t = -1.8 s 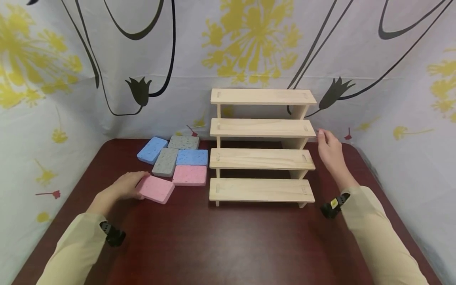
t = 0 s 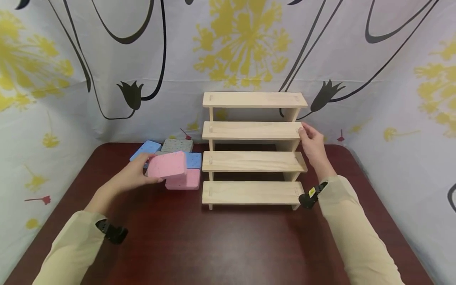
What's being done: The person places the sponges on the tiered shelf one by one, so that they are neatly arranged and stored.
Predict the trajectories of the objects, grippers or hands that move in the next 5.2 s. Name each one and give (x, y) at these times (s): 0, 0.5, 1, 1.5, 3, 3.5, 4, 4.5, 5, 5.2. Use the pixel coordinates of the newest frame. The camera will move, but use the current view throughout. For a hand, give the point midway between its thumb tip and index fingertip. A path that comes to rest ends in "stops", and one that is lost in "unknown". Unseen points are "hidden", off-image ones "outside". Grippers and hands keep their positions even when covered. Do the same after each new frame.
pink sponge: (167, 165) (176, 153) (182, 146) (195, 140) (229, 117) (246, 109) (261, 98) (273, 91) (277, 91) (278, 95)
left hand: (162, 167) (170, 158) (177, 151) (190, 144) (222, 119) (241, 110) (256, 99) (266, 91) (271, 91) (273, 94)

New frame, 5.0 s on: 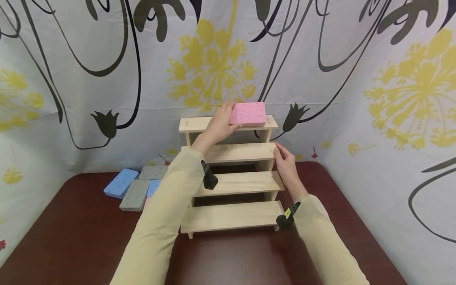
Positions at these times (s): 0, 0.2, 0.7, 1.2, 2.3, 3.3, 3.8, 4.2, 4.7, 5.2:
left hand: (243, 113) (245, 115) (243, 118) (243, 120) (243, 121) (238, 121) (219, 131) (202, 141) (187, 148) (171, 165)

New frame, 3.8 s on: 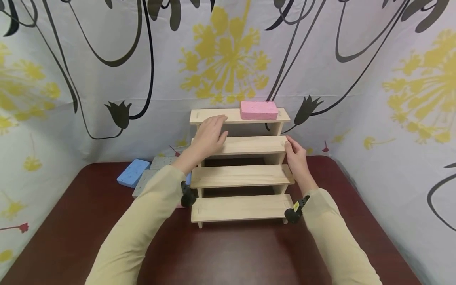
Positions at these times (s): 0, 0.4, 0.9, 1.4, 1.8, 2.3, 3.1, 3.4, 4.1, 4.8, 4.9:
pink sponge: (170, 194) (170, 194) (170, 194) (170, 194) (170, 194) (174, 194) (173, 195) (173, 194) (171, 192) (165, 179) (165, 176)
left hand: (231, 124) (214, 134) (199, 140) (183, 157) (179, 177) (173, 195) (172, 197) (172, 197) (169, 195) (163, 181) (162, 179)

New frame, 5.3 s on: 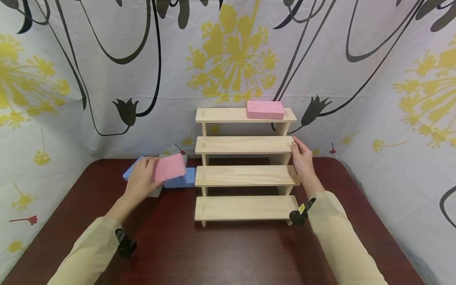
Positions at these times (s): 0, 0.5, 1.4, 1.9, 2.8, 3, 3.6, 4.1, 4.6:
pink sponge: (169, 168) (169, 161) (169, 151) (170, 147) (177, 138) (179, 137) (187, 134) (196, 129) (203, 126)
left hand: (165, 171) (164, 165) (165, 155) (166, 151) (173, 142) (176, 140) (182, 136) (191, 131) (198, 127)

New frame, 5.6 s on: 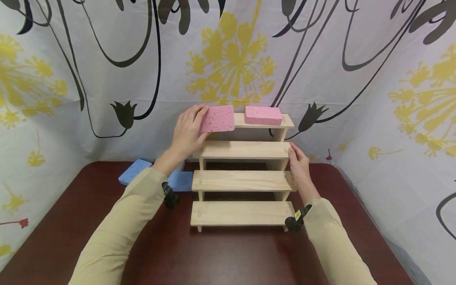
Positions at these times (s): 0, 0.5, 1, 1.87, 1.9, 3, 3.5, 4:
pink sponge: (217, 119) (221, 113) (225, 112) stops
left hand: (212, 119) (218, 115) (221, 113) (224, 114) (224, 114) (225, 116) stops

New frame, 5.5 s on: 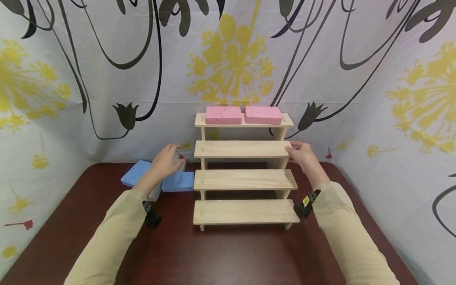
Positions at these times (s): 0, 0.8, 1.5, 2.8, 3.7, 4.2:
blue sponge: (178, 181) (182, 181) (183, 180) (183, 180) (179, 176) (170, 163)
left hand: (186, 153) (180, 181) (181, 184) (180, 183) (179, 176) (166, 167)

